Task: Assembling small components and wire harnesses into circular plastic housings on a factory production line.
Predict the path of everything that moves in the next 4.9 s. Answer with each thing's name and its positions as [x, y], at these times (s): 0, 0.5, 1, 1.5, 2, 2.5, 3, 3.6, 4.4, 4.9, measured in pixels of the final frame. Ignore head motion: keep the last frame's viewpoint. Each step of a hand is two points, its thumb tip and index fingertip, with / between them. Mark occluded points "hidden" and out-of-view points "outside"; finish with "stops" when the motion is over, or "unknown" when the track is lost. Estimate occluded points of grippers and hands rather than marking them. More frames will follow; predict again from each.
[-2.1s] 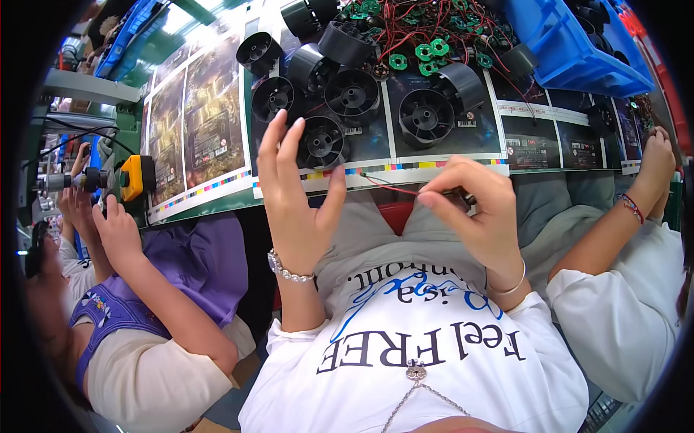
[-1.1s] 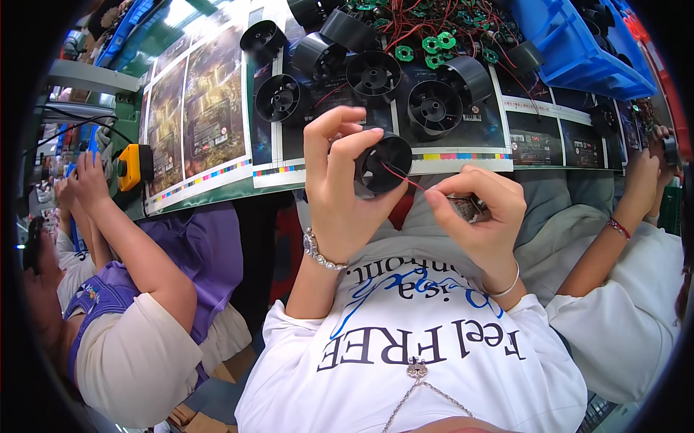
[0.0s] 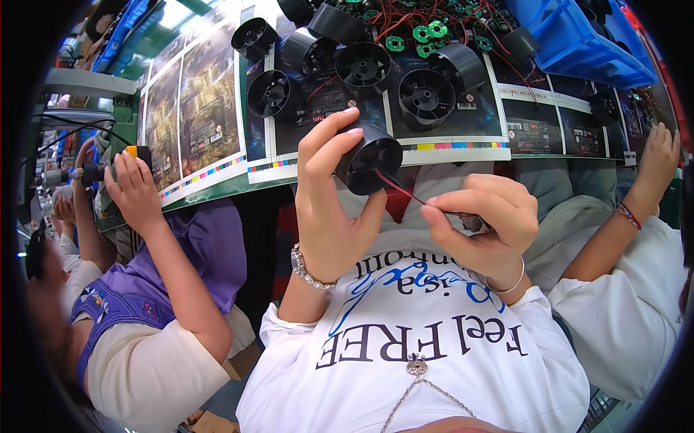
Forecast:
black round plastic housing: [369, 158] [377, 161] [383, 163] [390, 174] [431, 223] [470, 217] [361, 174] [181, 144] stops
black round plastic housing: [272, 94] [272, 94] [272, 94] [272, 94] [272, 94] [272, 94] [272, 94] [272, 94] [358, 167] [370, 175]
small stator board with red wires: [468, 220] [464, 218] [460, 221] [423, 181] hidden hidden hidden hidden hidden hidden
small stator board with red wires: hidden hidden hidden hidden hidden hidden hidden [499, 61] [397, 198] [418, 206]
left hand: [379, 183]/[363, 130] [384, 187]/[370, 138] [380, 180]/[380, 144] [392, 202]/[390, 158] [424, 240]/[429, 195] [466, 229]/[487, 192] [365, 191]/[345, 140] [302, 129]/[252, 92] [369, 197]/[344, 135] [379, 204]/[376, 147]
right hand: [429, 212]/[433, 209] [423, 211]/[426, 205] [419, 215]/[424, 212] [421, 189]/[422, 177] [434, 241]/[436, 215] [460, 218]/[464, 197] [445, 189]/[445, 174] [518, 88]/[521, 79] [406, 209]/[404, 197] [415, 201]/[417, 198]

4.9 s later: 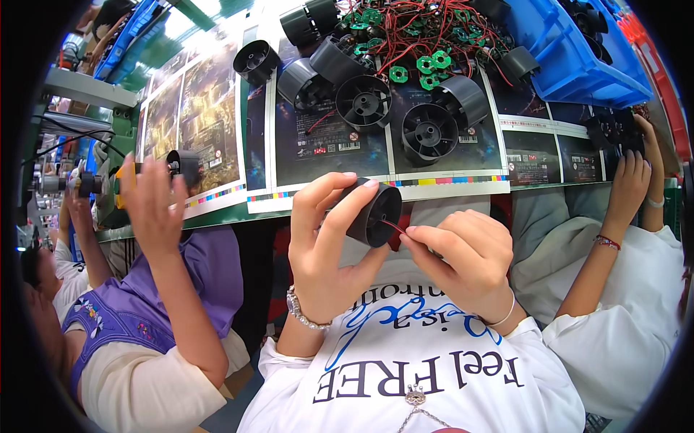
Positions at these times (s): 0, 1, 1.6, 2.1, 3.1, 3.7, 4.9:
black round plastic housing: [372, 212] [397, 226] [439, 274] [449, 256] [197, 178] [158, 165] hidden
black round plastic housing: [303, 84] [303, 84] [303, 84] [303, 84] [303, 84] [288, 96] [364, 208]
small stator board with red wires: [418, 240] [420, 223] [413, 280] [436, 252] [198, 175] hidden hidden
small stator board with red wires: hidden hidden hidden hidden hidden [519, 72] [389, 233]
left hand: [378, 236]/[378, 184] [388, 251]/[394, 204] [437, 290]/[434, 240] [457, 252]/[458, 208] [213, 189]/[174, 166] [305, 120]/[272, 91] [383, 216]/[344, 180]
right hand: [414, 235]/[417, 232] [421, 235]/[417, 227] [430, 284]/[434, 259] [419, 247]/[425, 228] [478, 67]/[463, 46] [549, 61]/[549, 41] [407, 238]/[403, 233]

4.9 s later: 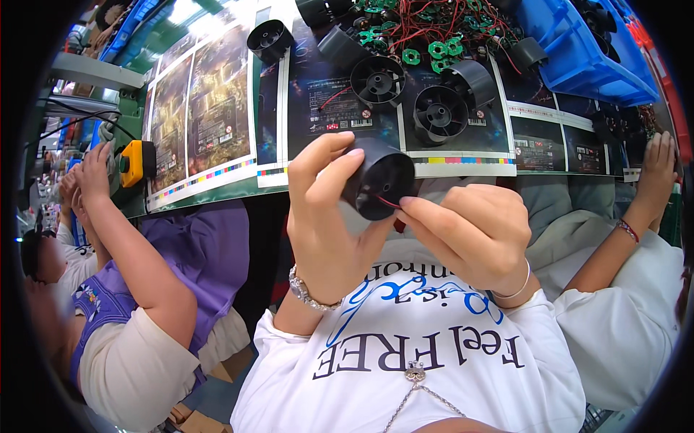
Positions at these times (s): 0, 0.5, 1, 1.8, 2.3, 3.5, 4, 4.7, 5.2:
black round plastic housing: [377, 179] [398, 193] [405, 216] [456, 222] [457, 168] [164, 142] hidden hidden hidden
black round plastic housing: [377, 82] [377, 82] [377, 82] [377, 82] [377, 82] [369, 101] [374, 143] [380, 145] [383, 170]
small stator board with red wires: [399, 208] [427, 208] [431, 220] hidden hidden hidden hidden hidden hidden
small stator board with red wires: hidden hidden hidden hidden hidden [494, 32] [517, 91] [508, 116] [497, 141]
left hand: [393, 191]/[359, 151] [401, 217]/[400, 168] [399, 237]/[393, 191] [458, 225]/[463, 176] [424, 192]/[447, 150] [377, 130]/[361, 95] [382, 160]/[362, 106] [388, 166]/[371, 110] [402, 184]/[363, 138]
right hand: [417, 214]/[414, 208] [417, 210]/[411, 192] [425, 229]/[426, 216] [448, 209]/[442, 181] [461, 193]/[451, 191] [532, 14]/[528, 10] [514, 35]/[512, 28] [549, 26]/[551, 18] [447, 122]/[444, 112]

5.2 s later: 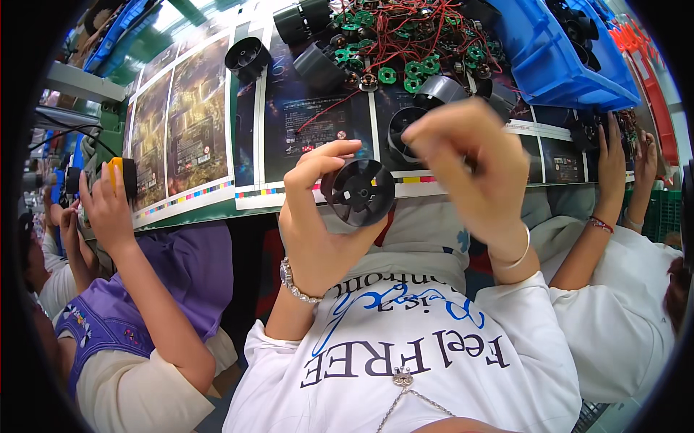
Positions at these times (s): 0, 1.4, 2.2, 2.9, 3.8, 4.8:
black round plastic housing: [360, 193] [370, 196] [417, 246] [445, 203] [187, 164] hidden
black round plastic housing: [408, 132] [408, 132] [408, 132] [408, 132] [408, 132] [400, 162]
small stator board with red wires: [473, 165] [408, 202] [420, 227] [404, 223] hidden hidden
left hand: [380, 203]/[340, 161] [368, 226]/[358, 163] [432, 259]/[420, 207] [411, 235]/[394, 187] [237, 172]/[171, 155] [409, 192]/[399, 159]
right hand: [423, 146]/[420, 136] [405, 210]/[396, 198] [410, 233]/[397, 198] [443, 227]/[446, 204] [493, 105]/[491, 91] [492, 147]/[496, 136]

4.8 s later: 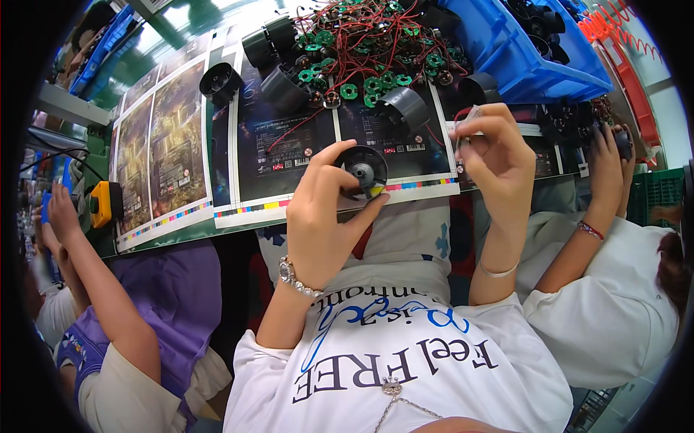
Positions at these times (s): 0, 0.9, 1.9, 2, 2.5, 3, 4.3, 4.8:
black round plastic housing: [361, 173] [352, 203] [339, 200] [343, 198] [369, 207] [355, 211] [342, 187] [166, 175]
black round plastic housing: [403, 109] [403, 109] [403, 109] [403, 109] [403, 109] [403, 109] [403, 109] [356, 156]
small stator board with red wires: [462, 160] [439, 205] [403, 224] [402, 225] [405, 213] [385, 208] hidden hidden
left hand: [377, 202]/[362, 171] [364, 224]/[354, 173] [352, 214]/[343, 176] [346, 212]/[347, 172] [360, 230]/[378, 183] [352, 236]/[354, 193] [349, 215]/[353, 183] [255, 190]/[173, 163]
right hand: [453, 149]/[455, 138] [402, 207]/[404, 200] [399, 228]/[404, 225] [397, 229]/[401, 226] [378, 222]/[379, 213] [391, 223]/[384, 207] [368, 198]/[358, 184] [370, 168]/[364, 127]

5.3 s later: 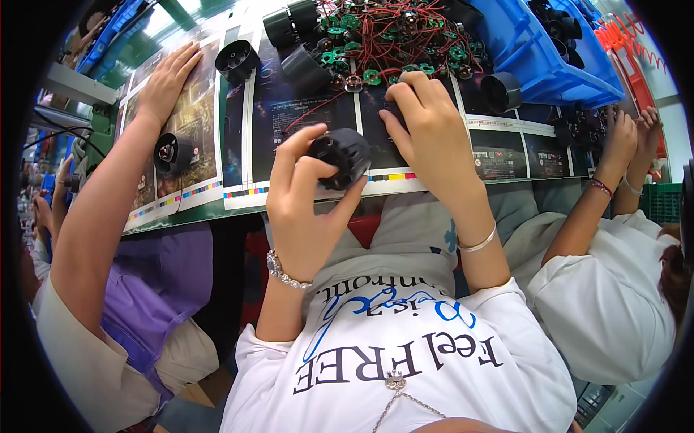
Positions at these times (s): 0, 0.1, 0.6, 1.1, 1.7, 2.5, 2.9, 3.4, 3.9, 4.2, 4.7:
black round plastic housing: [339, 158] [342, 156] [339, 181] [352, 179] [347, 191] [350, 198] [367, 227] [420, 241] [374, 151] [250, 156] [128, 159]
small stator board with red wires: hidden hidden [473, 123] [488, 174] [449, 215] [392, 204] [393, 224] [331, 194] [279, 170] [255, 158] hidden
left hand: [357, 180]/[336, 144] [359, 182]/[336, 153] [351, 183]/[324, 149] [366, 189]/[351, 143] [368, 199]/[345, 155] [359, 219]/[353, 173] [370, 247]/[366, 202] [431, 235]/[433, 199] [368, 206]/[357, 138] [281, 169]/[235, 141] [320, 145]/[268, 80]
right hand: [398, 108]/[390, 92] [405, 108]/[403, 96] [470, 128]/[465, 113] [458, 172]/[460, 169] [408, 228]/[415, 222] [372, 211]/[372, 202] [388, 241]/[383, 226] [367, 219]/[360, 199] [392, 184]/[378, 169] [417, 138]/[417, 103] [410, 139]/[410, 119]

